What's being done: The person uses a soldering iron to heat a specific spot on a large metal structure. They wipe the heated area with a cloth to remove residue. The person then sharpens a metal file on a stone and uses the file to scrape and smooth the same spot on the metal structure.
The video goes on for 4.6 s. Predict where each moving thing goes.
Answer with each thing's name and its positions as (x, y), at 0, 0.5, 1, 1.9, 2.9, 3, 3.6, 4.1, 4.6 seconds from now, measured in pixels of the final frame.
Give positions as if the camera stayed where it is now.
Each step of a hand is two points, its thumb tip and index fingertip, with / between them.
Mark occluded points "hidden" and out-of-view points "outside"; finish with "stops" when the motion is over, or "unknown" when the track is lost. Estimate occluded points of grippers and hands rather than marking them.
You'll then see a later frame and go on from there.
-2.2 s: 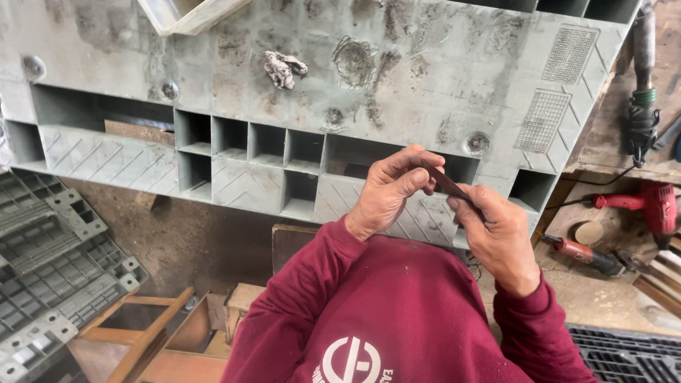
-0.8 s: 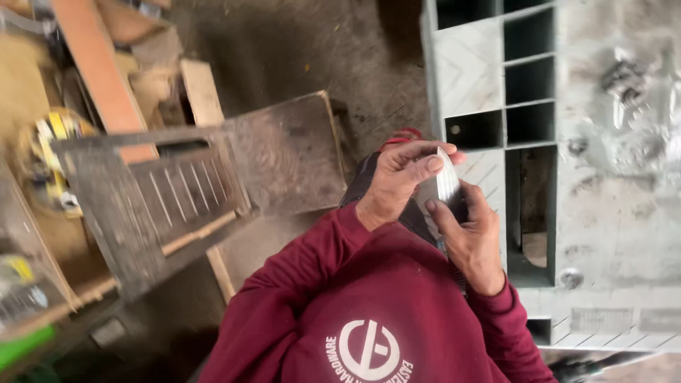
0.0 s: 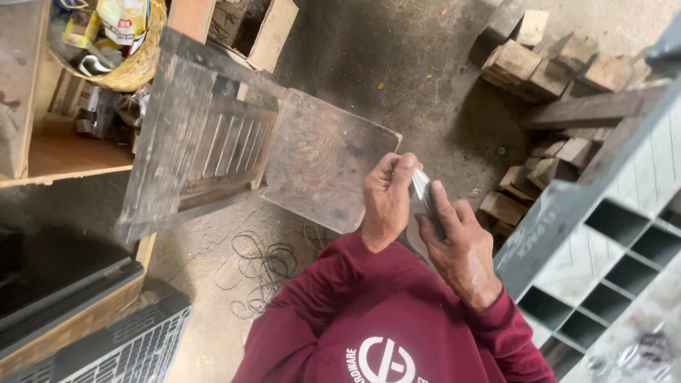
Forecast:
metal file blade with red handle: (431, 207) (362, 34) outside outside outside outside outside outside outside
left hand: (410, 159)/(420, 166) (343, 25)/(349, 13) outside outside outside outside outside outside outside
right hand: (422, 220)/(437, 181) (367, 62)/(355, 8) outside outside outside outside outside outside outside

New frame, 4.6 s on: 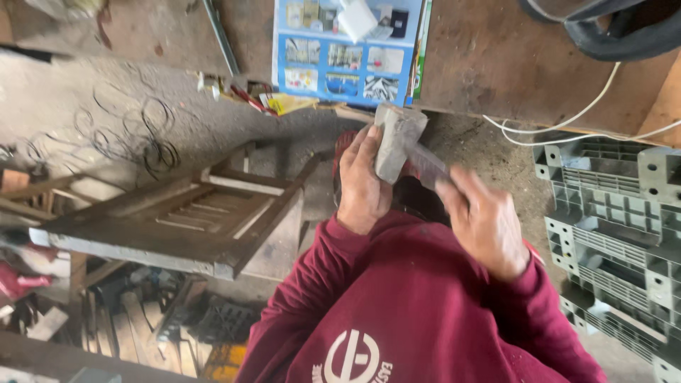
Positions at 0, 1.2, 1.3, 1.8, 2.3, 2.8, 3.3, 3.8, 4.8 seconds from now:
metal file blade with red handle: (434, 172) (456, 195) (452, 199) (468, 169) (482, 145) (458, 190) (527, 167) outside (540, 164)
grey sharpening stone: (397, 139) (417, 150) (418, 150) (435, 154) (441, 158) (443, 155) (467, 182) (487, 106) (425, 119)
steel electric kettle with black handle: (601, 16) (601, 16) (601, 16) (601, 16) (601, 16) (601, 16) (601, 16) outside (544, 28)
left hand: (373, 130)/(388, 119) (396, 141)/(408, 128) (397, 141)/(410, 127) (416, 144)/(431, 134) (421, 147)/(434, 136) (428, 147)/(444, 139) (449, 163)/(466, 157) (464, 100)/(483, 92) (403, 106)/(415, 96)
right hand: (441, 191)/(447, 181) (464, 203)/(471, 190) (462, 203)/(469, 189) (464, 183)/(470, 175) (469, 184)/(470, 186) (472, 188)/(476, 188) (528, 183)/(526, 185) (607, 54)/(672, 37) (509, 162)/(525, 149)

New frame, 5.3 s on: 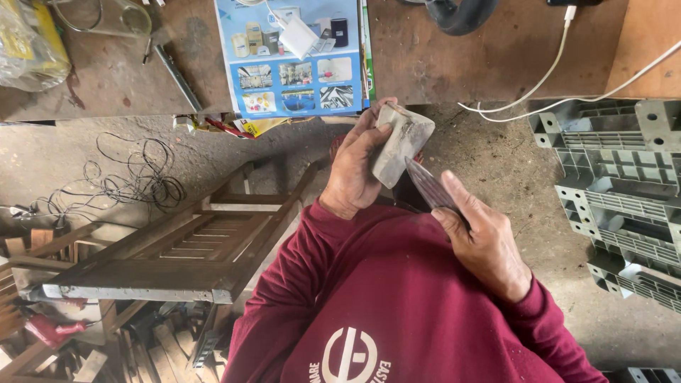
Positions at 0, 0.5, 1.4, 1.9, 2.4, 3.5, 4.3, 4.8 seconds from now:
metal file blade with red handle: (436, 194) (423, 167) (424, 163) (420, 187) (420, 187) (428, 176) (461, 182) (455, 197)
grey sharpening stone: (401, 143) (391, 141) (384, 138) (390, 138) (384, 143) (407, 152) (402, 166) (413, 198)
left hand: (384, 125)/(394, 100) (371, 118)/(377, 96) (358, 123)/(358, 100) (367, 123)/(368, 99) (362, 124)/(361, 100) (385, 136)/(387, 113) (377, 145)/(384, 119) (399, 180)/(406, 142)
right hand: (438, 214)/(449, 175) (433, 195)/(438, 159) (432, 198)/(430, 166) (431, 202)/(431, 168) (433, 197)/(432, 164) (427, 174)/(432, 140) (469, 161)/(439, 135) (461, 189)/(431, 158)

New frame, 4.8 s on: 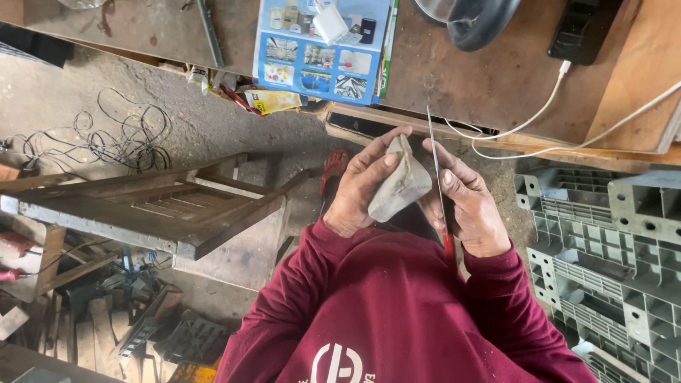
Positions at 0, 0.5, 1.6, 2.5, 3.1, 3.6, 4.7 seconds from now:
metal file blade with red handle: (439, 186) (479, 173) (394, 145) (377, 177) (365, 177) (363, 180) (341, 130)
grey sharpening stone: (401, 181) (378, 153) (365, 147) (324, 134) (327, 144) (321, 148) (333, 154)
left hand: (393, 158)/(406, 129) (360, 130)/(373, 108) (342, 124)/(347, 109) (301, 128)/(296, 111) (303, 134)/(297, 115) (295, 135)/(291, 116) (310, 139)/(316, 119)
right hand: (447, 177)/(426, 148) (487, 147)/(471, 162) (406, 171)/(404, 137) (392, 186)/(384, 159) (379, 190)/(373, 162) (381, 187)/(373, 163) (362, 161)/(355, 133)

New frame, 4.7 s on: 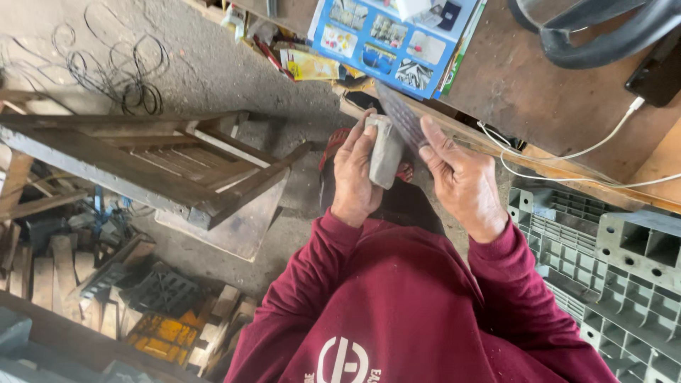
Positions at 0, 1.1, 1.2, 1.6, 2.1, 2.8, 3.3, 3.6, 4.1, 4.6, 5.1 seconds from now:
metal file blade with red handle: (411, 130) (309, 78) (299, 71) (324, 140) (329, 289) outside outside outside outside outside outside
grey sharpening stone: (385, 150) outside outside hidden hidden hidden hidden hidden hidden hidden hidden
left hand: (366, 130)/(373, 108) outside outside (281, 102)/(286, 74) (293, 288)/(292, 261) outside outside outside outside outside outside
right hand: (426, 167)/(426, 137) (310, 89)/(306, 94) (300, 82)/(297, 89) (330, 135)/(317, 146) (334, 281)/(329, 284) outside outside outside outside outside outside

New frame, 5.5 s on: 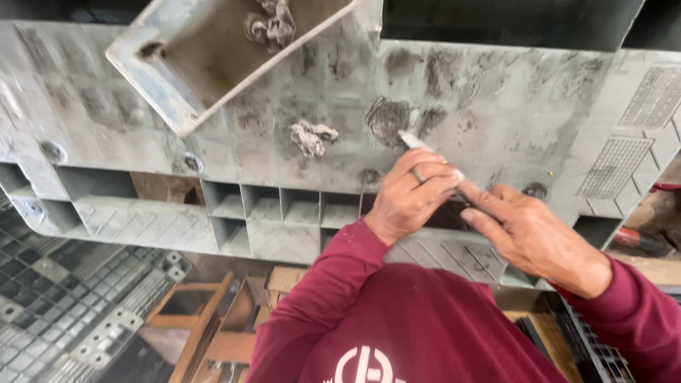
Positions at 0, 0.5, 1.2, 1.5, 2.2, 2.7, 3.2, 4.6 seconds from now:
metal file blade with red handle: (460, 183) (463, 177) (460, 201) (461, 198) (449, 205) (404, 176) (429, 176) (447, 150)
left hand: (461, 181)/(463, 167) (452, 191)/(453, 177) (458, 188)/(459, 175) (464, 182)/(463, 168) (443, 197)/(445, 184) (404, 181)/(405, 172) (413, 176)/(414, 166) (430, 164)/(423, 153)
right hand: (473, 209)/(462, 172) (462, 216)/(454, 176) (473, 214)/(464, 179) (481, 213)/(467, 174) (458, 226)/(449, 190) (414, 210)/(418, 177) (434, 202)/(430, 170) (456, 181)/(444, 153)

